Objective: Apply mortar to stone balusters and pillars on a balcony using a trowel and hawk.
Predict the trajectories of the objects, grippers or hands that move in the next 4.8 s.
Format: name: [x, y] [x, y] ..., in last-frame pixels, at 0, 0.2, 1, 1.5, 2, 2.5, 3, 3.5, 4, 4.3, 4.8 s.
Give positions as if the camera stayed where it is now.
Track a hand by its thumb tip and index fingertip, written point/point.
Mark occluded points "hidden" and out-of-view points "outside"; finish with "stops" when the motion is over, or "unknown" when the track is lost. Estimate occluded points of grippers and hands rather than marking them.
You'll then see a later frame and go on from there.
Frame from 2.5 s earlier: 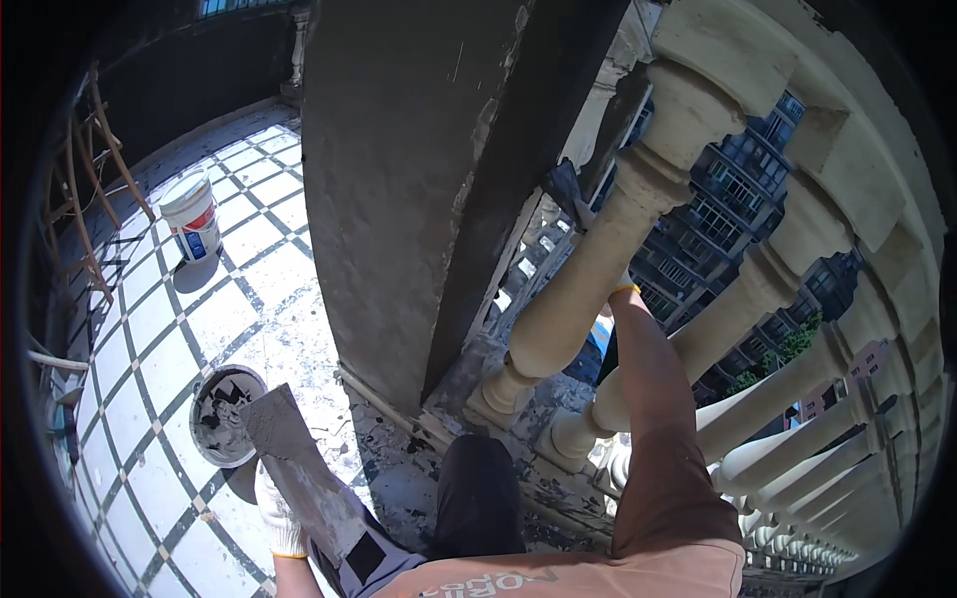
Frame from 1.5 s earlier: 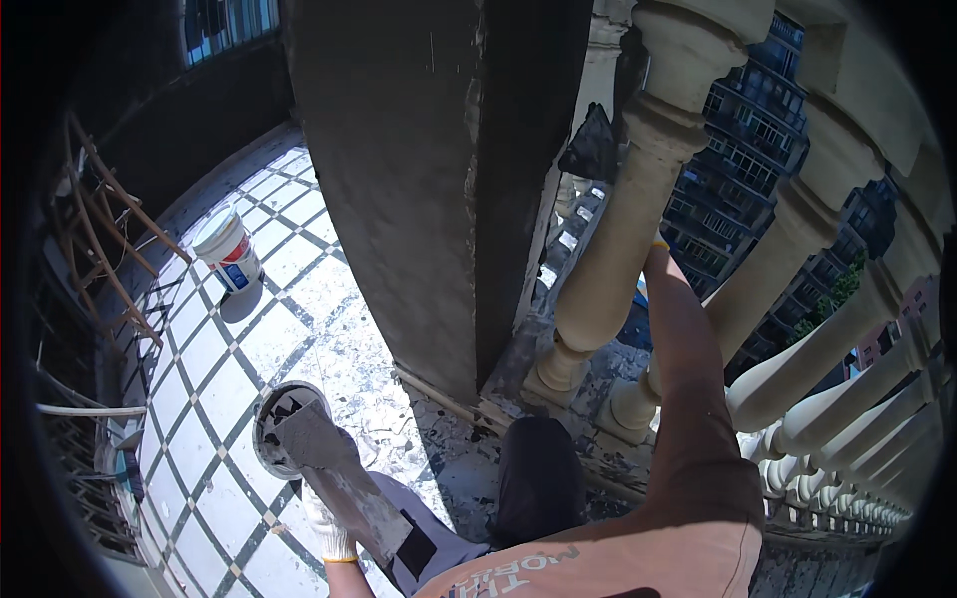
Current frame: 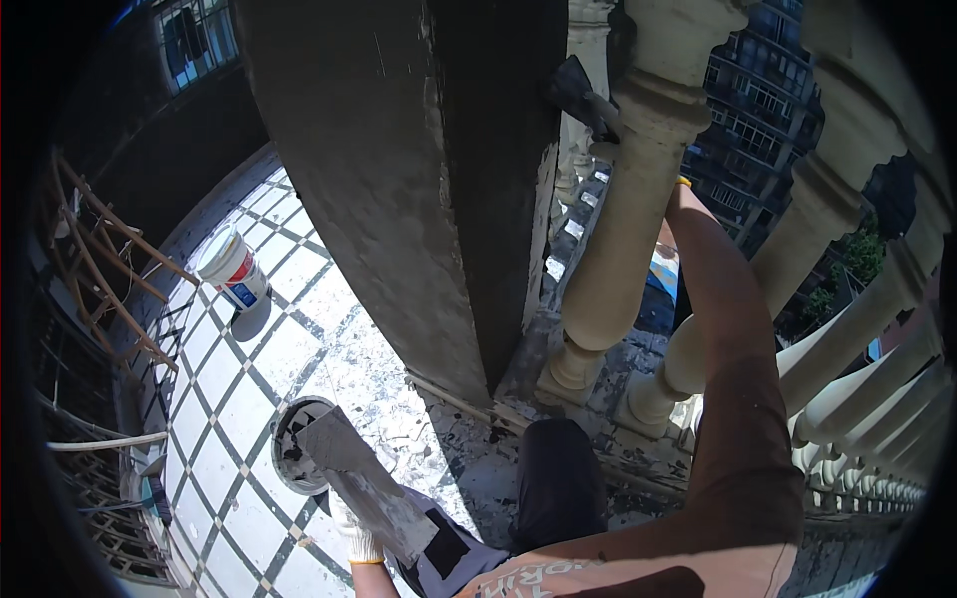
rectangular steel plastering trowel: [366, 484] [368, 483] [349, 490] [341, 478] [352, 472] [362, 475] [353, 485] [355, 478] [352, 487] [350, 485] [354, 498]
wide-blade putty knife: [580, 97] [581, 119] [632, 233] [662, 331] [572, 231] [562, 158] [567, 147] [541, 223] [554, 157] [550, 250] [564, 180]
left hand: [335, 476]/[343, 458] [343, 478]/[349, 461] [329, 499]/[327, 479] [320, 486]/[323, 467] [326, 474]/[339, 457] [335, 477]/[345, 457] [326, 492]/[336, 471] [328, 477]/[340, 457] [325, 499]/[328, 480] [325, 491]/[334, 472] [329, 507]/[334, 490]
right hand: [604, 144]/[603, 128] [600, 154]/[595, 152] [637, 235]/[643, 220] [641, 354]/[662, 311] [570, 264]/[559, 253] [555, 192]/[546, 198] [560, 177]/[558, 191] [549, 262]/[537, 278] [550, 222]/[538, 231] [554, 261]/[550, 271] [542, 225]/[541, 239]

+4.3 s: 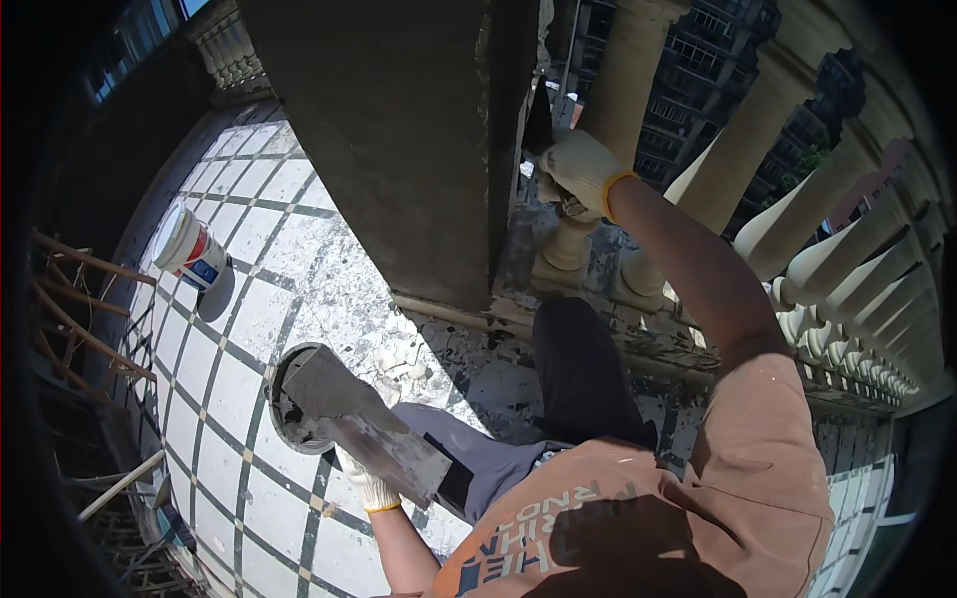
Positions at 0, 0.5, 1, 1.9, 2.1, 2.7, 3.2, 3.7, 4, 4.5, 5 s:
rectangular steel plastering trowel: [365, 426] [372, 439] [374, 441] [358, 419] [358, 431] [364, 413] [411, 363] [403, 374] [361, 389] [336, 402] [380, 394]
wide-blade putty knife: [540, 132] [542, 72] [538, 79] [533, 128] [533, 98] [539, 160] [468, 264] [418, 328] [452, 294] [488, 317] [674, 81]
left hand: [341, 441]/[345, 416] [349, 456]/[350, 437] [351, 455]/[352, 437] [332, 439]/[337, 414] [335, 447]/[338, 424] [334, 423]/[345, 400] [386, 377]/[398, 355] [375, 383]/[407, 358] [349, 379]/[387, 346] [336, 390]/[375, 360] [368, 382]/[408, 357]
right hand: [546, 140]/[541, 152] [525, 113]/[524, 128] [536, 113]/[532, 128] [514, 170]/[512, 170] [508, 136]/[505, 141] [536, 215]/[533, 221] [523, 319]/[502, 299] [480, 324]/[443, 314] [499, 307]/[471, 296] [544, 332]/[538, 341] [666, 115]/[665, 99]

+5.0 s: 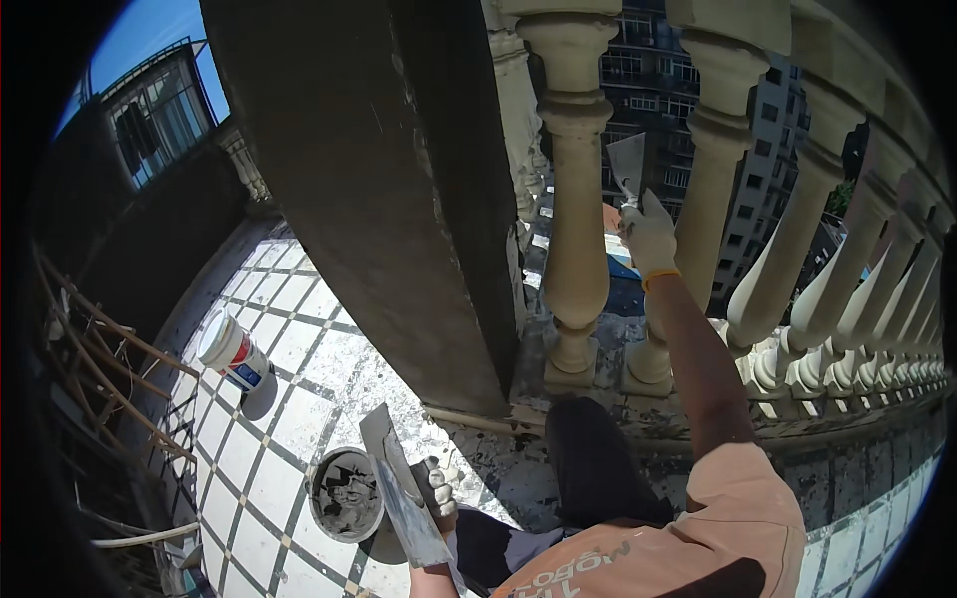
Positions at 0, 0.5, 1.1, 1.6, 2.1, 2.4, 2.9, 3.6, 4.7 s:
rectangular steel plastering trowel: [401, 489] [419, 504] [439, 510] [437, 504] [431, 505] [433, 509] [428, 516] [400, 497] [401, 441]
wide-blade putty knife: [630, 172] [533, 99] [499, 138] [523, 197] [531, 232] [531, 247] [547, 248] [634, 251] [483, 489]
left hand: [390, 479]/[425, 459] [412, 498]/[435, 478] [443, 494]/[456, 471] [437, 495]/[450, 474] [432, 491]/[444, 475] [428, 499]/[443, 478] [412, 510]/[439, 485] [390, 486]/[419, 472] [398, 462]/[400, 442]
right hand: [628, 208]/[626, 193] [558, 131]/[550, 130] [498, 166]/[492, 154] [537, 212]/[527, 198] [583, 214]/[572, 208] [578, 197]/[566, 196] [572, 233]/[577, 233] [626, 281]/[630, 274] [534, 490]/[522, 498]

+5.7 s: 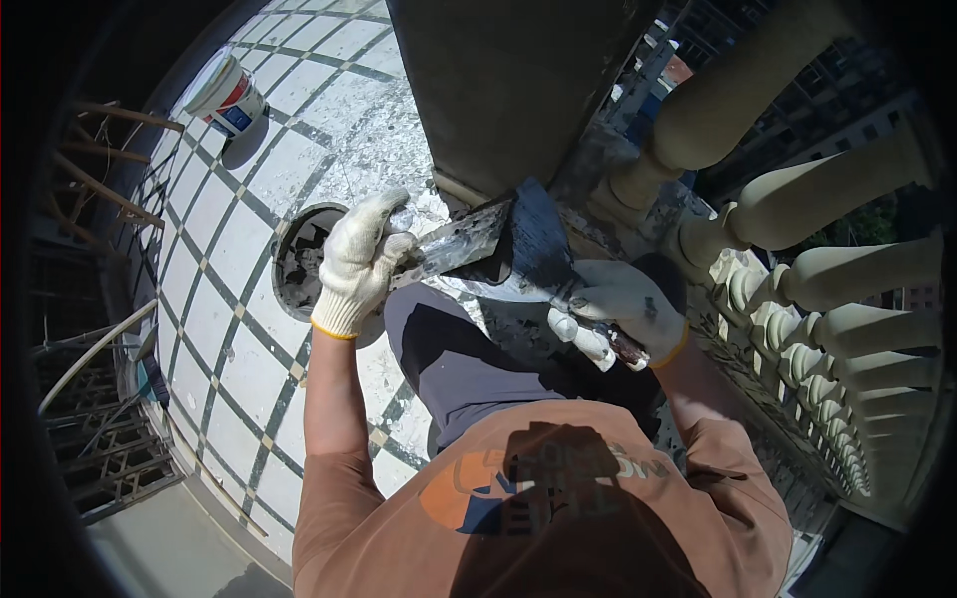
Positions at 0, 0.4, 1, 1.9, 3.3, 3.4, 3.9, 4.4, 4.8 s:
rectangular steel plastering trowel: [453, 244] [408, 229] [441, 234] [330, 230] [370, 346] [368, 348] [363, 358] [361, 345] [369, 357]
wide-blade putty knife: [532, 262] [562, 234] [496, 290] [543, 239] [593, 142] [592, 138] [583, 121] [567, 151] [600, 111]
left hand: [405, 236]/[402, 196] [374, 229]/[369, 197] [395, 231]/[393, 194] [342, 213]/[373, 201] [363, 330]/[381, 313] [362, 333]/[377, 319] [359, 342]/[370, 335] [357, 329]/[375, 314] [361, 338]/[381, 321]
right hand: [577, 307]/[562, 303] [613, 304]/[587, 299] [557, 297]/[535, 309] [612, 290]/[583, 289] [580, 164]/[583, 152] [580, 156]/[586, 144] [582, 136]/[592, 126] [567, 163]/[574, 152] [593, 130]/[596, 126]

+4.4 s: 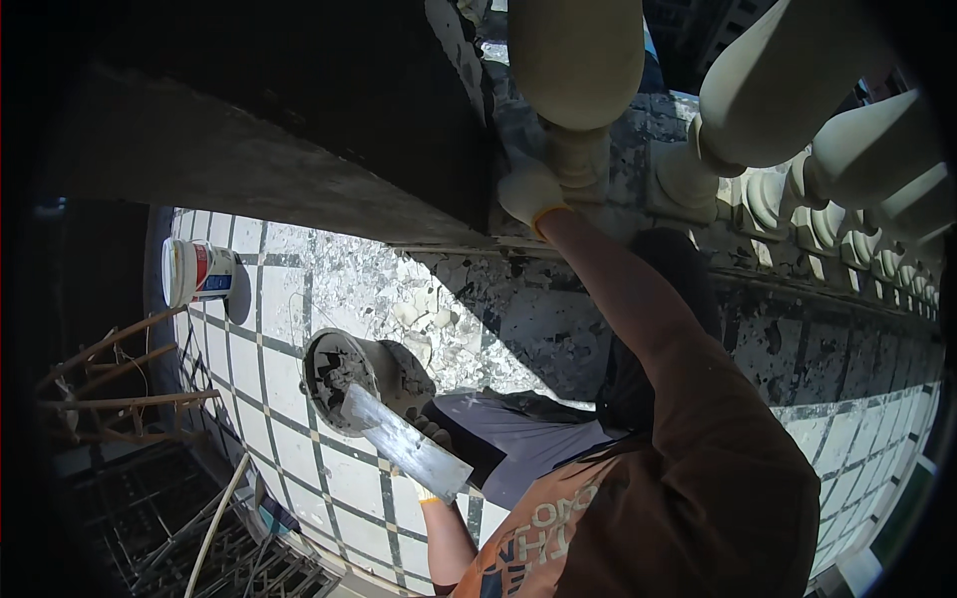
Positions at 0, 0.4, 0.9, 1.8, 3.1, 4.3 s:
rectangular steel plastering trowel: [405, 443] [413, 454] [413, 453] [408, 439] [426, 443] [420, 424]
wide-blade putty knife: [498, 149] [503, 86] [499, 83] [498, 147] [503, 144] [489, 94]
right hand: [504, 164]/[507, 144] [508, 112]/[512, 103] [503, 106]/[502, 91] [504, 179]/[497, 154] [509, 170]/[502, 142] [497, 116]/[490, 88]

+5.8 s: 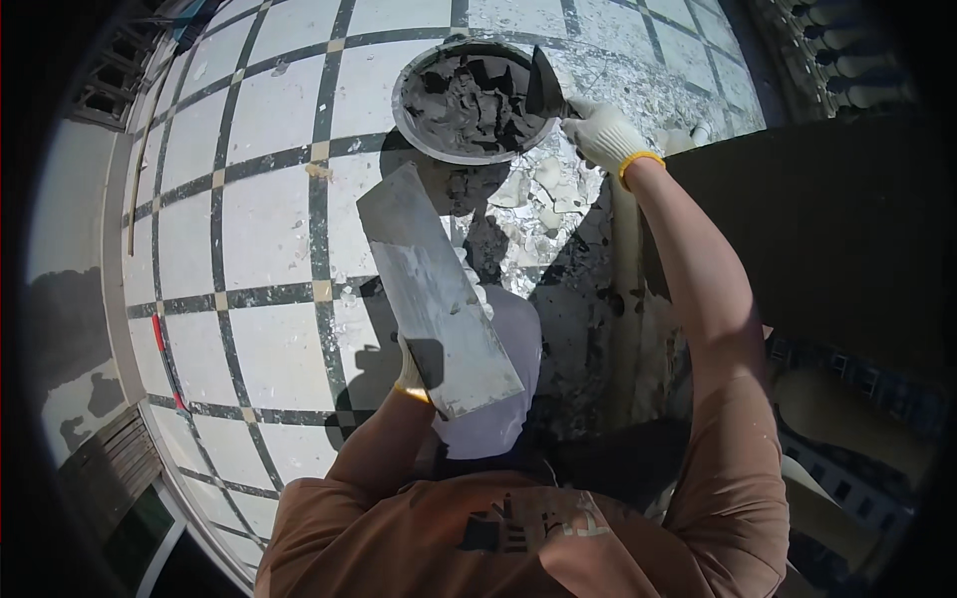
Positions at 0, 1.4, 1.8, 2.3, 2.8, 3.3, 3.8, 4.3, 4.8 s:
rectangular steel plastering trowel: [438, 290] [397, 264] [411, 184] [469, 163] [453, 152] [463, 161] [501, 176] [499, 126] [579, 140]
wide-blade putty knife: [546, 90] [474, 104] [532, 78] [504, 94] [607, 100] [624, 130] [587, 112] [710, 185] [689, 224]
left hand: [412, 278]/[443, 261] [374, 274]/[403, 258] [393, 183]/[416, 179] [458, 125]/[491, 121] [455, 142]/[483, 135] [491, 141]/[520, 138] [498, 140]/[546, 164] [471, 106]/[511, 109] [546, 100]/[564, 71]
right hand: [572, 132]/[564, 121] [499, 124]/[491, 129] [552, 120]/[539, 108] [566, 160]/[548, 108] [647, 187]/[646, 135] [676, 214]/[634, 181] [619, 211]/[627, 159] [740, 318]/[716, 252] [744, 355]/[695, 307]

